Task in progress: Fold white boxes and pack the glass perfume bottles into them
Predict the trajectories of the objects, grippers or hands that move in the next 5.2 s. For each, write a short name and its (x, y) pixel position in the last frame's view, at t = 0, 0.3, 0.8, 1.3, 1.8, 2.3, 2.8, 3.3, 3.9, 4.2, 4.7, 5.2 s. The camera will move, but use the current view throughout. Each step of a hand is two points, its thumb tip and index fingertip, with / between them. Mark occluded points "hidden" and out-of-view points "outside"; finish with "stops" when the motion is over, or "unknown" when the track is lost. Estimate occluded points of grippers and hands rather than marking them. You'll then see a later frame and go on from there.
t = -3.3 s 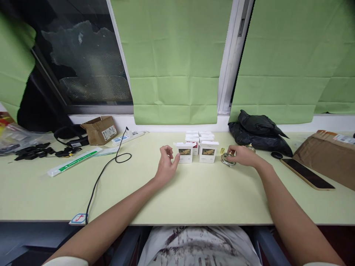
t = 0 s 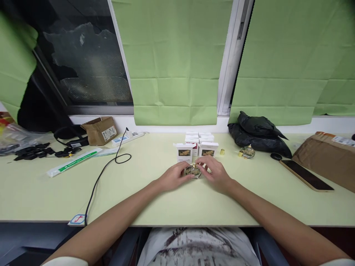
right hand: (201, 167)/(196, 164) (198, 167)/(194, 165) (198, 167)/(193, 165) (199, 167)/(193, 167) (198, 166)/(194, 169) (198, 166)/(195, 169) (197, 166)/(195, 167) (195, 167)/(195, 163) (222, 147)/(220, 146) (222, 150)/(224, 143) (221, 153)/(222, 148) (222, 153)/(222, 151)

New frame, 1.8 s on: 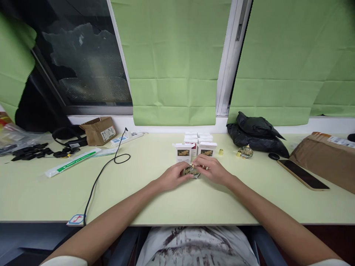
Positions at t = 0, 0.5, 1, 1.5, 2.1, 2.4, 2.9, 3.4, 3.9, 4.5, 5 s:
gold perfume cap: (221, 151) (221, 151) (221, 151) (221, 151) (221, 151) (221, 151) (221, 151) (222, 151) (222, 150) (221, 142) (197, 159)
left hand: (194, 176)/(194, 168) (194, 176)/(194, 169) (194, 176)/(194, 169) (193, 176)/(193, 171) (193, 176)/(190, 173) (194, 176)/(190, 173) (193, 176)/(190, 173) (194, 176)/(190, 173) (194, 176)/(190, 174) (193, 175)/(190, 174) (194, 176)/(193, 171)
right hand: (197, 166)/(193, 169) (197, 166)/(194, 169) (196, 165)/(194, 166) (194, 167)/(194, 163) (220, 147)/(219, 146) (221, 150)/(223, 143) (220, 153)/(221, 148) (221, 153)/(221, 151) (221, 151)/(222, 150) (219, 147)/(220, 140) (200, 162)/(196, 155)

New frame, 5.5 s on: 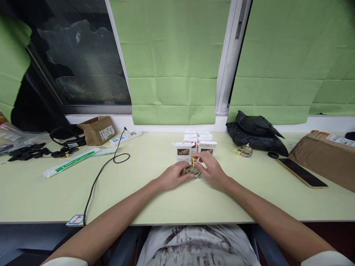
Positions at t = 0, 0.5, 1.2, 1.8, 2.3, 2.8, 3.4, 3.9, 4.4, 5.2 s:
left hand: (194, 175)/(193, 170) (194, 175)/(193, 170) (195, 176)/(193, 171) (194, 176)/(193, 170) (195, 175)/(193, 171) (194, 175)/(193, 170) (194, 175)/(191, 172) (194, 175)/(190, 172) (194, 175)/(189, 173) (188, 169)/(188, 163)
right hand: (197, 163)/(192, 157) (196, 165)/(192, 160) (196, 166)/(192, 160) (195, 166)/(192, 160) (195, 167)/(192, 161) (196, 167)/(192, 161) (196, 167)/(192, 160) (200, 164)/(194, 157) (238, 140)/(235, 141) (244, 145)/(245, 145)

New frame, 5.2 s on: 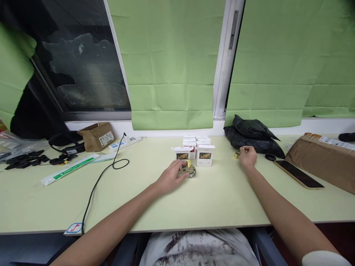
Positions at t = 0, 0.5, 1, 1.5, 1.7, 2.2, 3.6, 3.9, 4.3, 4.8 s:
round glass perfume bottle: (187, 171) (186, 171) (187, 170) (187, 170) (188, 169) (188, 169) (187, 170) (187, 169) (184, 168) (182, 166)
round glass perfume bottle: (245, 151) (228, 146) (206, 164) (201, 174) (198, 177) stops
gold perfume cap: (189, 163) (187, 162) (188, 162) (187, 162) (187, 162) (187, 162) (187, 162) (187, 161) (184, 159) (182, 157)
left hand: (187, 173)/(188, 167) (187, 170)/(187, 161) (187, 169)/(186, 161) (186, 169)/(185, 165) (189, 174)/(187, 175) (194, 184)/(191, 176) (187, 168)/(182, 164) (188, 174)/(184, 168) (185, 171)/(180, 165) (182, 169)/(179, 164)
right hand: (242, 148)/(243, 148) (228, 145)/(227, 142) (205, 165)/(203, 160) (201, 174)/(198, 168) (197, 176)/(195, 172) (196, 176)/(195, 174) (207, 160)/(208, 154) (208, 160)/(210, 154) (210, 160)/(209, 154) (221, 159)/(219, 148)

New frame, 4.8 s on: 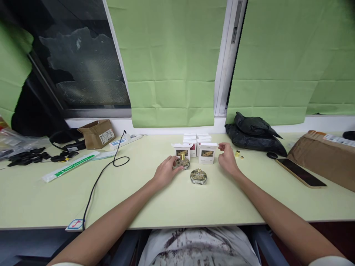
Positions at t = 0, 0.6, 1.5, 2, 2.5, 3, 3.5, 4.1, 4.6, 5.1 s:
gold perfume cap: (237, 154) (231, 154) (224, 155) (223, 155) stops
small gold spray nozzle: (242, 157) hidden hidden (219, 148) (203, 161) (197, 167) stops
left hand: (182, 167)/(179, 161) (181, 159)/(173, 157) (187, 169)/(187, 168) (188, 170)/(189, 169) (192, 175)/(192, 170) (193, 180)/(191, 176) (191, 178)/(189, 176) stops
right hand: (221, 157)/(219, 145) (237, 154)/(238, 149) (227, 156)/(222, 152) (220, 148)/(215, 144) (206, 163)/(201, 160) (200, 168)/(194, 167) (197, 170)/(193, 169) (199, 166)/(196, 168) (197, 170)/(196, 170) (197, 169)/(197, 171)

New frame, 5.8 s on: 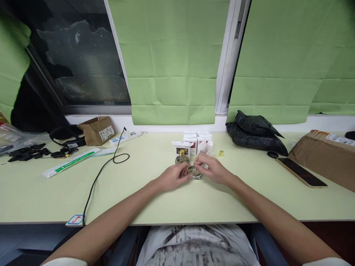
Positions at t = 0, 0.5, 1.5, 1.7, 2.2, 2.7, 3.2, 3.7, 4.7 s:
white perfume box with picture: (204, 148) (204, 148) (206, 150) (210, 151) (211, 151) (208, 153) (206, 151) stops
gold perfume cap: (221, 153) (221, 153) (221, 153) hidden hidden hidden hidden hidden (208, 150)
right hand: (197, 166)/(197, 170) (197, 166)/(200, 171) (203, 158)/(202, 160) (209, 152)/(213, 154) (211, 149)/(214, 145) (208, 152)/(211, 141) (208, 151)/(210, 140) (220, 144)/(219, 137) (209, 153)/(211, 148)

